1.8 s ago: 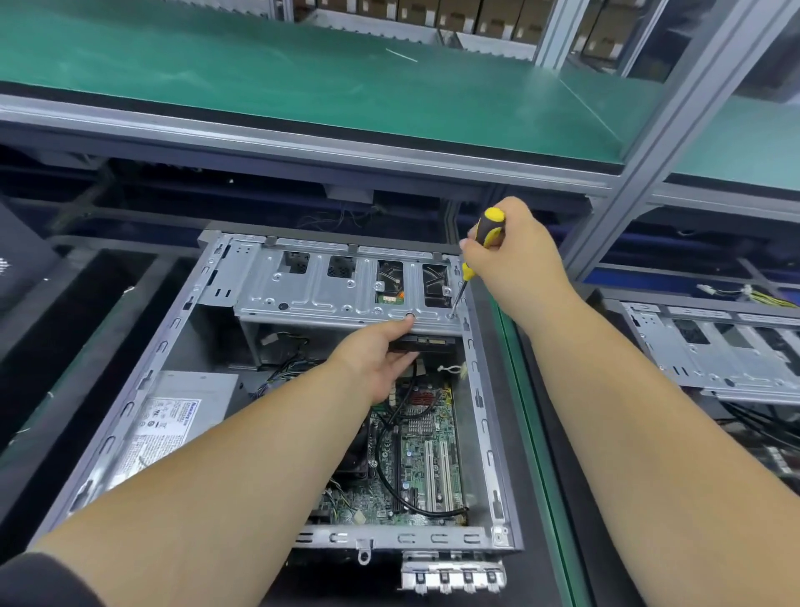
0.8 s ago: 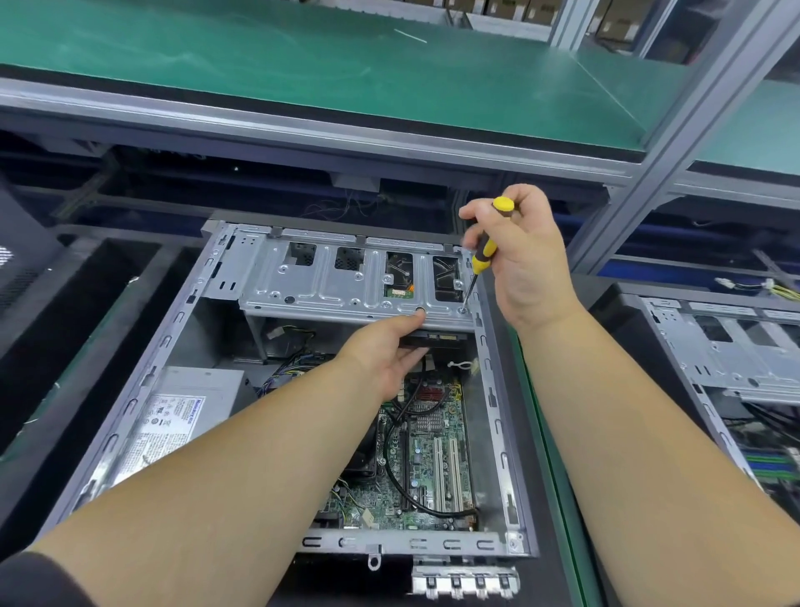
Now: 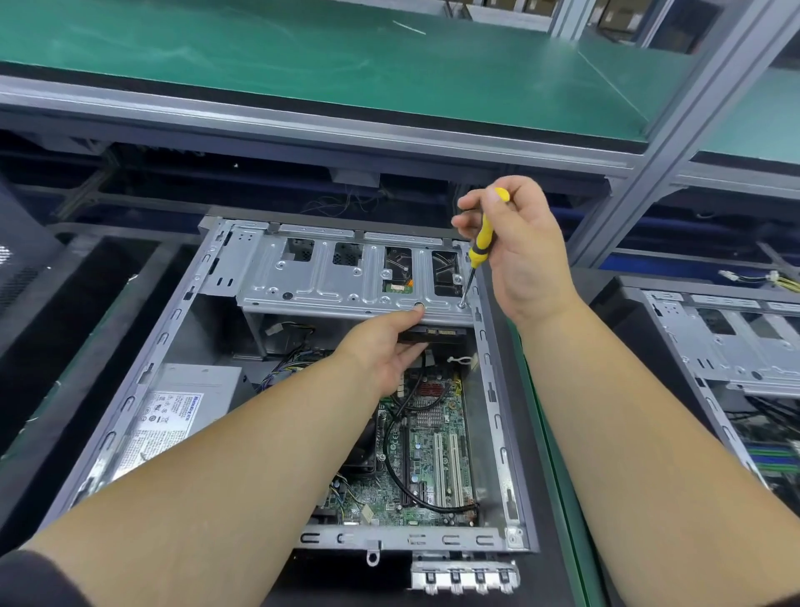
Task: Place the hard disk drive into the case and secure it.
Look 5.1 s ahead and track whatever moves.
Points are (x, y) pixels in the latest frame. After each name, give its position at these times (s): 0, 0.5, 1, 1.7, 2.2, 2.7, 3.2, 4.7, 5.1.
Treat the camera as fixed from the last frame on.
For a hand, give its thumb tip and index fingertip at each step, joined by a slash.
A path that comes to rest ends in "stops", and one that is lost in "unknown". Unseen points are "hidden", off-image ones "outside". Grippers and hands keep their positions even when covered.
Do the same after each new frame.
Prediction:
yellow and black screwdriver: (481, 243) (485, 243) (487, 245) (483, 242) (486, 244) (483, 244) (479, 245) (442, 230) (150, 285)
left hand: (427, 313)/(421, 317) (427, 313)/(420, 317) (427, 312)/(420, 316) (428, 313)/(421, 316) (428, 311)/(422, 316) (428, 313)/(422, 316) (428, 312)/(420, 316) (357, 304)/(381, 323) (113, 372)/(113, 380)
right hand: (483, 197)/(482, 199) (473, 203)/(487, 201) (478, 196)/(488, 192) (503, 195)/(472, 194) (492, 192)/(481, 200) (506, 191)/(468, 188) (492, 192)/(468, 201) (449, 191)/(460, 177) (154, 239)/(160, 230)

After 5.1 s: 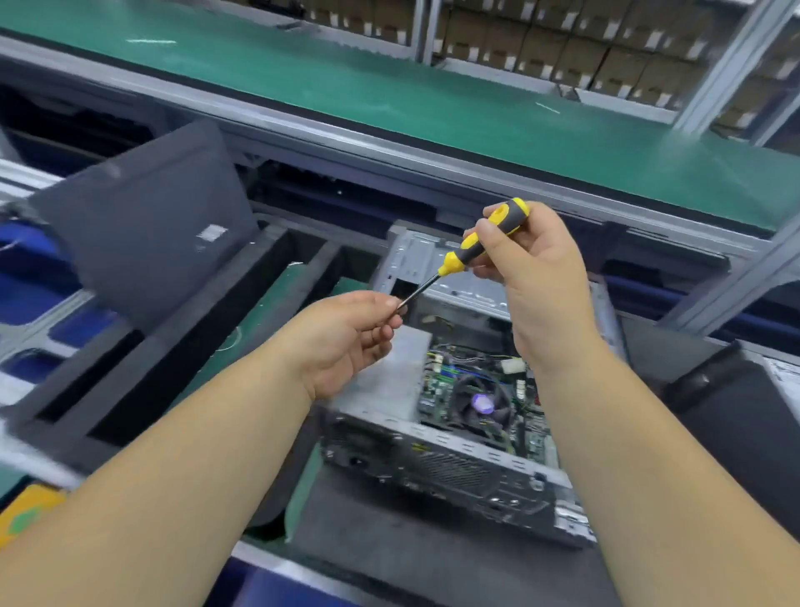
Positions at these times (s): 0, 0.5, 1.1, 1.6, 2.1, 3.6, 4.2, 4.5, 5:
yellow and black screwdriver: (465, 252) outside outside outside outside outside (240, 331) (556, 343) (688, 310)
small silver screw: hidden hidden hidden hidden hidden outside (183, 366) (441, 388) (572, 339)
left hand: (395, 306)/(400, 309) outside outside outside outside outside (208, 354)/(211, 361) (433, 375)/(447, 380) (559, 324)/(569, 336)
right hand: (481, 226)/(486, 221) outside outside outside outside outside (261, 318)/(251, 277) (584, 332)/(619, 274) (693, 304)/(761, 256)

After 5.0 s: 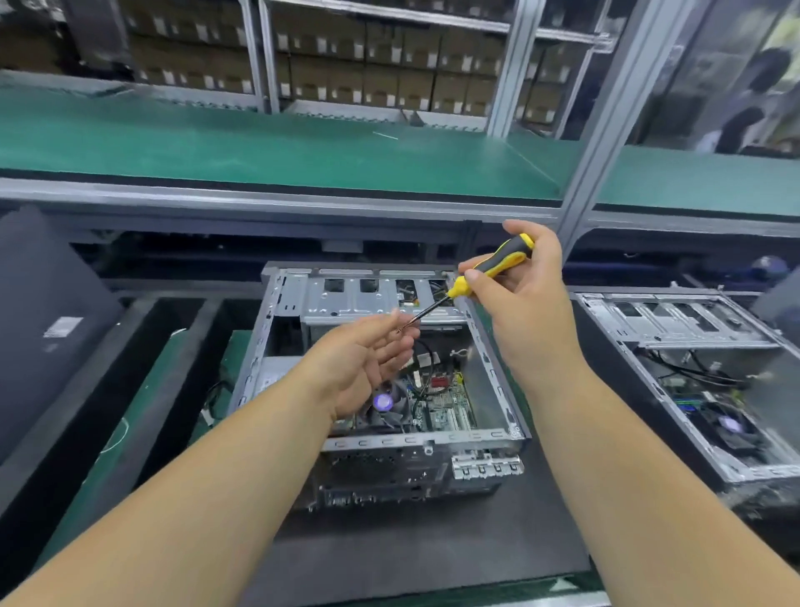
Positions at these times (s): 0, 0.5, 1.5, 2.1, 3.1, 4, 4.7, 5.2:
yellow and black screwdriver: (472, 277) (488, 240) (471, 248) (466, 246) stops
small silver screw: (410, 322) (441, 278) (451, 289) hidden (456, 280) hidden hidden (453, 279)
left hand: (399, 313)/(413, 321) (417, 288)/(424, 283) (448, 294)/(450, 289) (456, 284)/(454, 278) (466, 256)/(464, 251) (473, 260)/(465, 252) (458, 258)/(462, 255) (450, 298)/(445, 291)
right hand: (473, 272)/(500, 229) (490, 236)/(509, 201) (466, 252)/(471, 215) (458, 252)/(468, 225) (469, 224)/(461, 210) (452, 226)/(471, 224) (461, 223)/(446, 214) (469, 213)/(453, 222)

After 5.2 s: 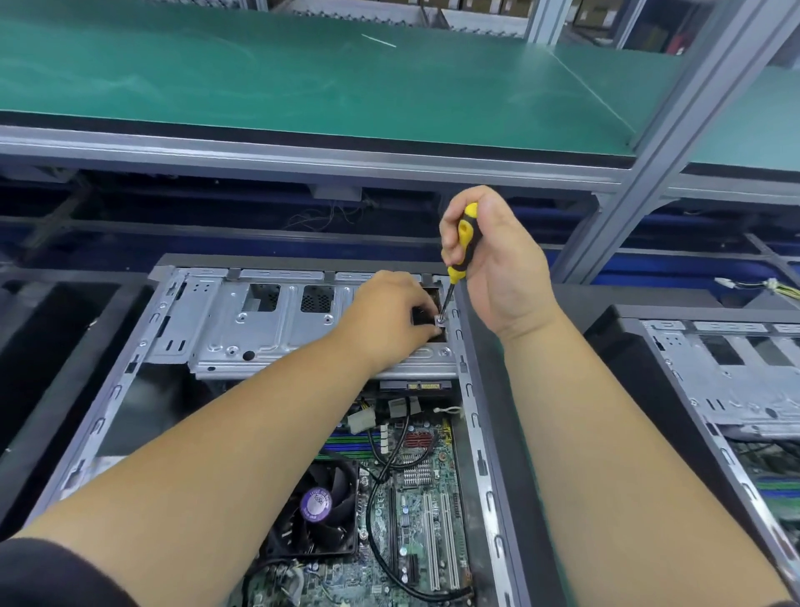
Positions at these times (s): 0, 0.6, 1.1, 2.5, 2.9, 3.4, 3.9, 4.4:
left hand: (440, 325)/(435, 310) (441, 321)/(437, 310) (442, 320)/(437, 308) (405, 383)/(397, 377) stops
right hand: (477, 198)/(446, 217) (476, 197)/(457, 202) (478, 197)/(437, 221) (478, 194)/(448, 212) (468, 191)/(448, 195) (447, 211)/(442, 213) (441, 213)/(453, 216) (452, 213)/(463, 215)

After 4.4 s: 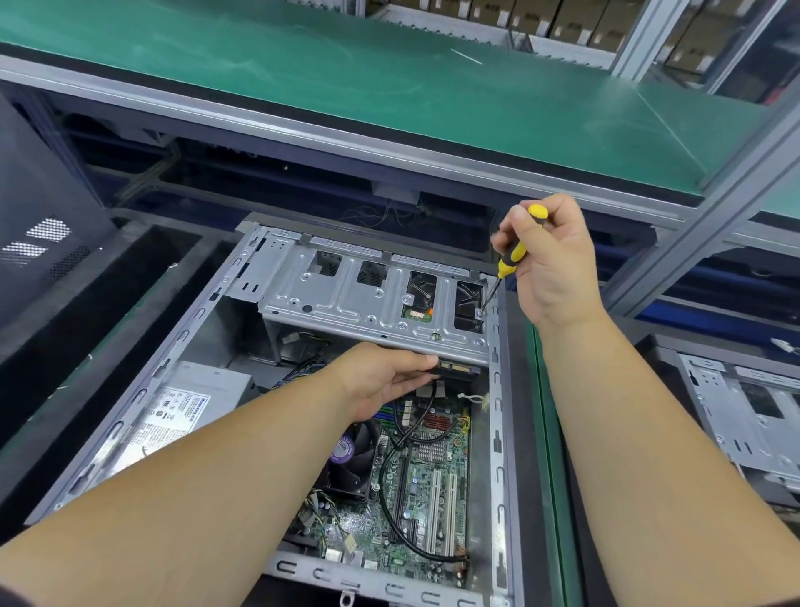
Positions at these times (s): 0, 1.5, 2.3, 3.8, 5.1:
right hand: (513, 213)/(523, 216) (512, 258)/(516, 248) (502, 249)/(540, 265) (502, 263)/(527, 261) (525, 268)/(530, 259)

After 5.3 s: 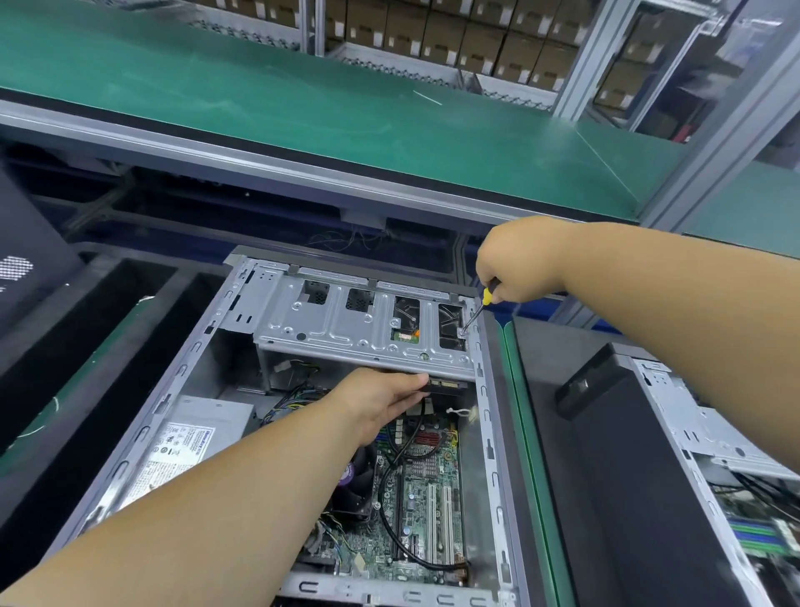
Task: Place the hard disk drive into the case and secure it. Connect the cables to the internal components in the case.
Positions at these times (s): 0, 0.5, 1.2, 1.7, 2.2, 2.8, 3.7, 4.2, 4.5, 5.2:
yellow and black screwdriver: (490, 289) (490, 284) (469, 315) (434, 321) (103, 396) outside (81, 601) (91, 574) stops
left hand: (427, 381)/(424, 377) (426, 381)/(424, 380) (409, 388)/(405, 409) (303, 382)/(307, 389) (67, 400)/(91, 407) outside (101, 548)/(120, 535) outside outside (186, 378)/(206, 371)
right hand: (494, 291)/(515, 284) (480, 283)/(502, 293) (474, 317)/(474, 333) (440, 320)/(446, 331) (120, 378)/(138, 414) outside outside/(4, 441) (24, 414)/outside (225, 398)/(215, 394) (336, 388)/(331, 401)

